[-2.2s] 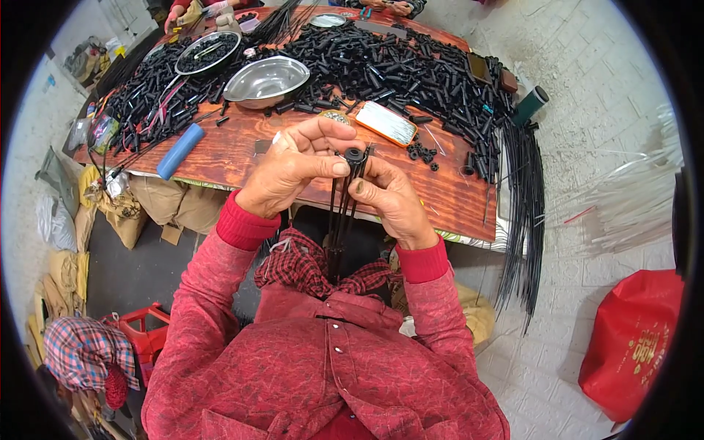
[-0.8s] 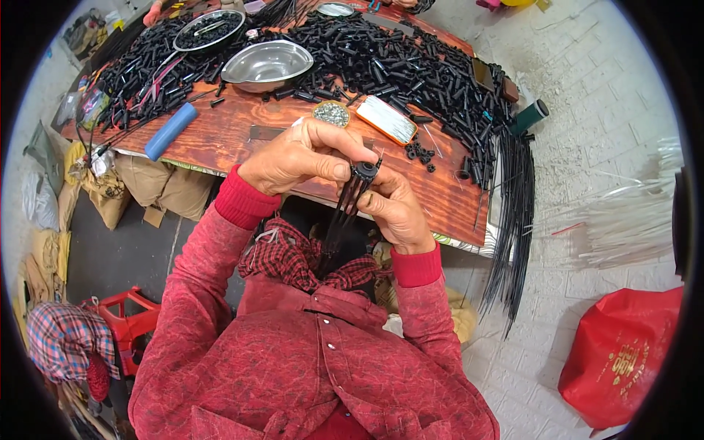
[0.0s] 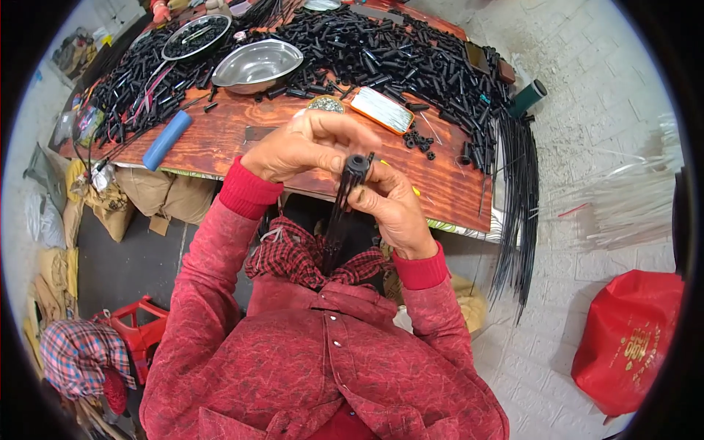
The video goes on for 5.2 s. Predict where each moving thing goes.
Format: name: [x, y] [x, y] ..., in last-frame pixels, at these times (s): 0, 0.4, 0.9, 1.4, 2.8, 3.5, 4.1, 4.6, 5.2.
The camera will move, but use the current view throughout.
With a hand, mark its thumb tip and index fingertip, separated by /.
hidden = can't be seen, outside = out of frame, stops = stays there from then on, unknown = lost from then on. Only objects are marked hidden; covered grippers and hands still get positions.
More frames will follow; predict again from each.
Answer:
black umbrella ribs with round hub: [344, 196] [327, 186] [322, 175] [320, 181] [297, 153] [318, 176] [329, 184] [318, 181] [327, 189]
yellow-handled cutting pliers: [416, 191] [416, 191] [416, 191] [416, 191] [416, 191] [416, 191] [416, 191] [376, 168] [399, 176]
left hand: [346, 170]/[370, 145] [315, 140]/[325, 118] [314, 138]/[320, 111] [314, 139]/[322, 112] [310, 156]/[320, 108] [329, 151]/[327, 138] [338, 155]/[339, 142] [322, 138]/[330, 132] [340, 146]/[350, 138]
right hand: [351, 195]/[343, 176] [321, 158]/[322, 156] [331, 154]/[334, 160] [321, 160]/[335, 170] [313, 177]/[297, 217] [342, 165]/[335, 165] [354, 155]/[358, 148] [383, 183]/[391, 172] [394, 178]/[383, 189]

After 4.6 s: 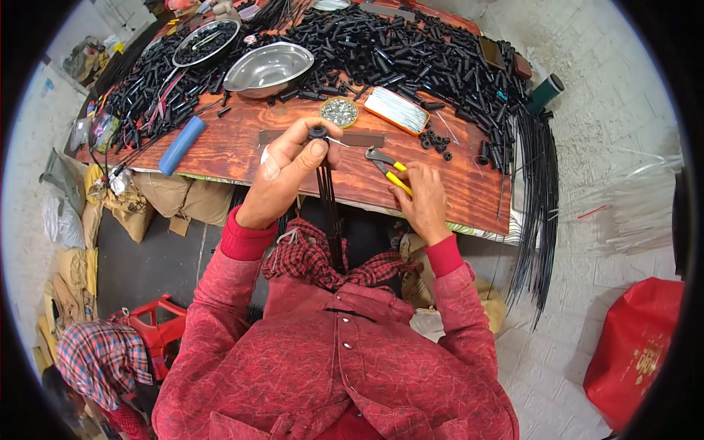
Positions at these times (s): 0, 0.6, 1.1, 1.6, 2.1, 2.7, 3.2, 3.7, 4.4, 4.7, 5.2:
black umbrella ribs with round hub: [326, 187] [335, 195] [333, 206] [333, 209] [336, 220] [331, 210] [332, 216] [336, 223] [344, 233] [342, 229] [340, 228]
yellow-handled cutting pliers: [389, 170] [412, 179] [402, 174] [401, 175] [404, 205] [400, 184] [404, 187] [407, 202] [417, 216] stops
left hand: [328, 144]/[337, 136] [345, 152]/[357, 143] [347, 166]/[367, 149] [351, 169]/[367, 156] [356, 181]/[371, 164] [349, 173]/[364, 153] [351, 177]/[368, 155] [362, 185]/[378, 162] [365, 200]/[383, 182] [362, 197]/[379, 176] [359, 193]/[375, 172]
right hand: [397, 185]/[406, 174] [407, 181]/[396, 193] [408, 197]/[413, 178] [411, 198]/[417, 179] [399, 221]/[413, 228] [417, 220]/[432, 182] [426, 216]/[439, 182] [418, 240]/[426, 199] [435, 241]/[409, 227] [432, 239]/[408, 227] [429, 240]/[412, 230]

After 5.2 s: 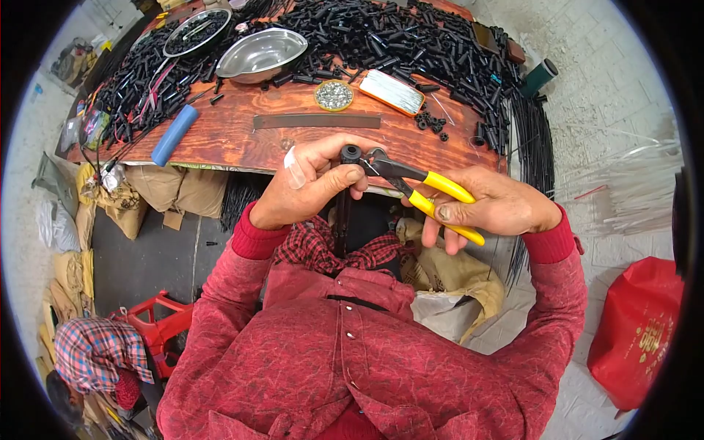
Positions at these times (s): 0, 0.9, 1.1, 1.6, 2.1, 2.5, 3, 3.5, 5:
black umbrella ribs with round hub: [343, 206] [340, 204] [341, 199] [306, 127] [289, 133] [283, 132] [303, 182] [314, 192] [314, 197]
yellow-handled cutting pliers: [418, 187] [409, 190] [409, 195] [399, 129] [335, 95] [331, 94] [350, 100] [355, 108] [348, 151]
left hand: [362, 168]/[376, 149] [355, 167]/[375, 143] [349, 160]/[368, 132] [304, 128]/[328, 130] [281, 134]/[308, 140] [275, 134]/[303, 138] [292, 126]/[315, 105] [309, 137]/[332, 116] [321, 145]/[329, 148]
right hand: [435, 214]/[416, 207] [415, 203]/[409, 214] [417, 211]/[409, 217] [393, 143]/[404, 140] [349, 99]/[352, 98] [342, 99]/[348, 94] [327, 119]/[327, 128] [330, 130]/[325, 140] [342, 150]/[343, 135]

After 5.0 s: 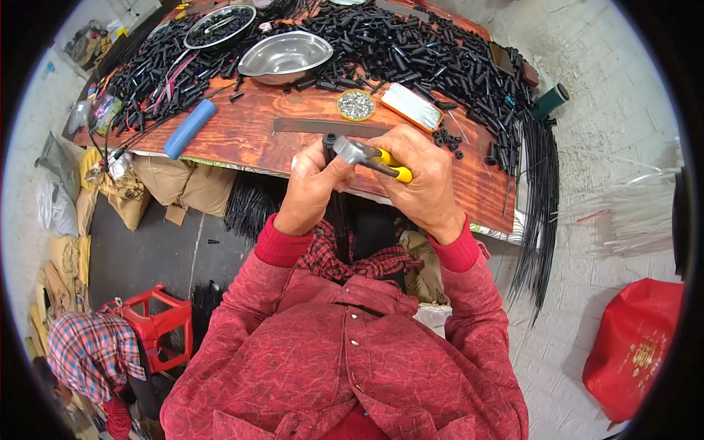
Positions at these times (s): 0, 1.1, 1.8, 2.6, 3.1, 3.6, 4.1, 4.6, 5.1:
black umbrella ribs with round hub: [338, 203] [343, 201] [344, 201] [345, 201] [342, 202] [342, 204] [340, 207] [339, 218] [333, 204]
yellow-handled cutting pliers: [376, 161] [395, 126] [394, 126] [383, 133] [395, 171] [396, 171] [399, 165] [393, 160] [393, 162]
left hand: [349, 152]/[356, 156] [344, 144]/[364, 126] unknown
right hand: [370, 160]/[374, 145] [365, 140]/[357, 148] [364, 141]/[357, 152] [363, 138]/[363, 138] [390, 179]/[401, 188] [394, 182]/[409, 189] [395, 174]/[401, 187] [392, 171]/[407, 167] [392, 173]/[404, 162]

